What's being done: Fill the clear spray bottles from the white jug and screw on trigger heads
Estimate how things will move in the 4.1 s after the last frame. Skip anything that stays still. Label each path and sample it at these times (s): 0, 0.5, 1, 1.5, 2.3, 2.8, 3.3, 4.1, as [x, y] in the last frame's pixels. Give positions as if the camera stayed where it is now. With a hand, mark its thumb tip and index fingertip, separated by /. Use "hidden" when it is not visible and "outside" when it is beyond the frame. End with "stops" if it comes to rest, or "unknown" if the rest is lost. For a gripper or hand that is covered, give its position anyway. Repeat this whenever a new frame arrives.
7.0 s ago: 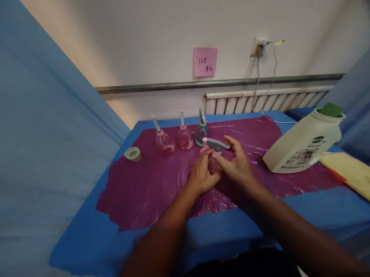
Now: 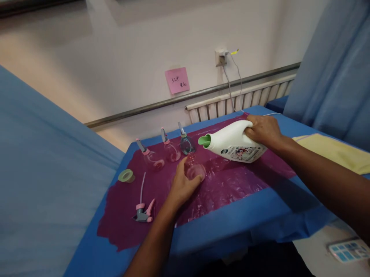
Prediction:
clear pink spray bottle: [195, 170] [180, 164] [178, 162] [179, 161] [181, 160] stops
left hand: [200, 175]/[188, 157] [184, 173]/[175, 153] [178, 172]/[176, 152] [175, 172]/[178, 152] [173, 171]/[181, 151] stops

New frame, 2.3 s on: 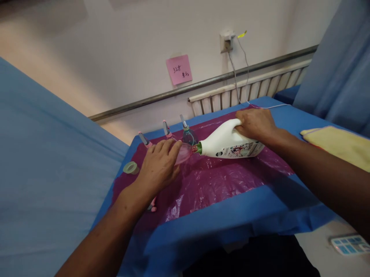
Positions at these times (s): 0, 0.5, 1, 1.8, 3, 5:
left hand: [175, 164]/[182, 144] [174, 163]/[182, 143] [174, 163]/[182, 142] [174, 161]/[183, 142] [174, 159]/[185, 140] [185, 146]/[196, 142]

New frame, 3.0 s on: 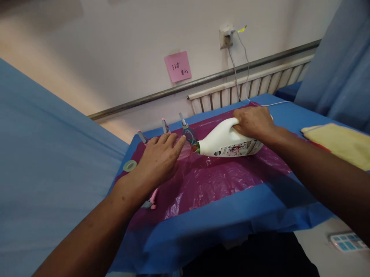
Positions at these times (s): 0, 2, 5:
pink and grey trigger head: [149, 203] [149, 203] [189, 142]
white jug with green spout: [231, 138] [232, 139] [271, 122]
left hand: [172, 157]/[183, 138] [183, 144]/[194, 140] unknown
right hand: [233, 124]/[235, 120] [234, 124]/[236, 120] [178, 152]/[167, 143]

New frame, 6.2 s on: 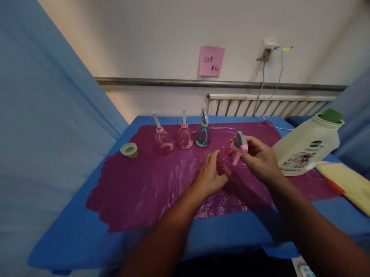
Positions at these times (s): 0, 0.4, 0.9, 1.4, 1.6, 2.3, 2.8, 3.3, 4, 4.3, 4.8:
clear pink spray bottle: [225, 162] [226, 161] [226, 162] [228, 163] [228, 165] [228, 166] [227, 169] [227, 166] [230, 166] [227, 166] [226, 166]
pink and grey trigger head: [240, 144] [240, 138] [238, 137] [243, 138] [241, 139] [241, 141] [234, 143] [233, 141] [238, 136] [235, 135] [236, 137]
left hand: [228, 171]/[219, 150] [231, 174]/[219, 150] [230, 174]/[219, 151] [231, 174]/[223, 152] [232, 173]/[227, 154] [232, 176]/[228, 146] [233, 179]/[228, 148] [231, 177]/[228, 147] [232, 176]/[227, 140] [230, 175]/[226, 144] [228, 176]/[230, 147]
right hand: [230, 152]/[234, 141] [232, 144]/[232, 141] [233, 145]/[229, 146] [237, 145]/[230, 146] [235, 145]/[229, 147] [232, 150]/[230, 148] [230, 153]/[231, 147] [239, 147]/[235, 131] [244, 144]/[234, 134] [236, 144]/[236, 136] [237, 144]/[234, 143]

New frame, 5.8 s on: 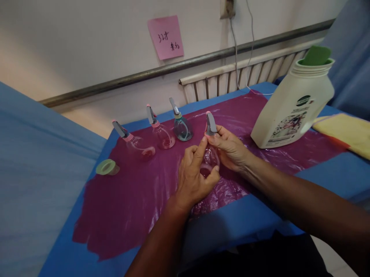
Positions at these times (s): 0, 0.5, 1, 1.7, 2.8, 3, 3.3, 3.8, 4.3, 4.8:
clear pink spray bottle: [210, 158] [210, 157] [207, 158] [209, 154] [202, 125] stops
pink and grey trigger head: [210, 124] [209, 124] [209, 124] [213, 124] [197, 102] stops
left hand: [213, 167]/[206, 136] [213, 167]/[206, 134] [210, 167]/[202, 135] [217, 163]/[199, 137] [215, 160]/[210, 173] [179, 142]/[188, 164] [174, 138]/[180, 157] [182, 140]/[187, 158] [208, 152]/[210, 153] [213, 155]/[212, 154]
right hand: [206, 139]/[210, 130] [212, 133]/[210, 131] [206, 138]/[214, 131] [205, 143]/[214, 133] [202, 116]/[210, 104] [207, 127]/[206, 121] [196, 167]/[193, 160] [192, 178]/[198, 164] [203, 155]/[201, 143] [205, 158]/[195, 147]

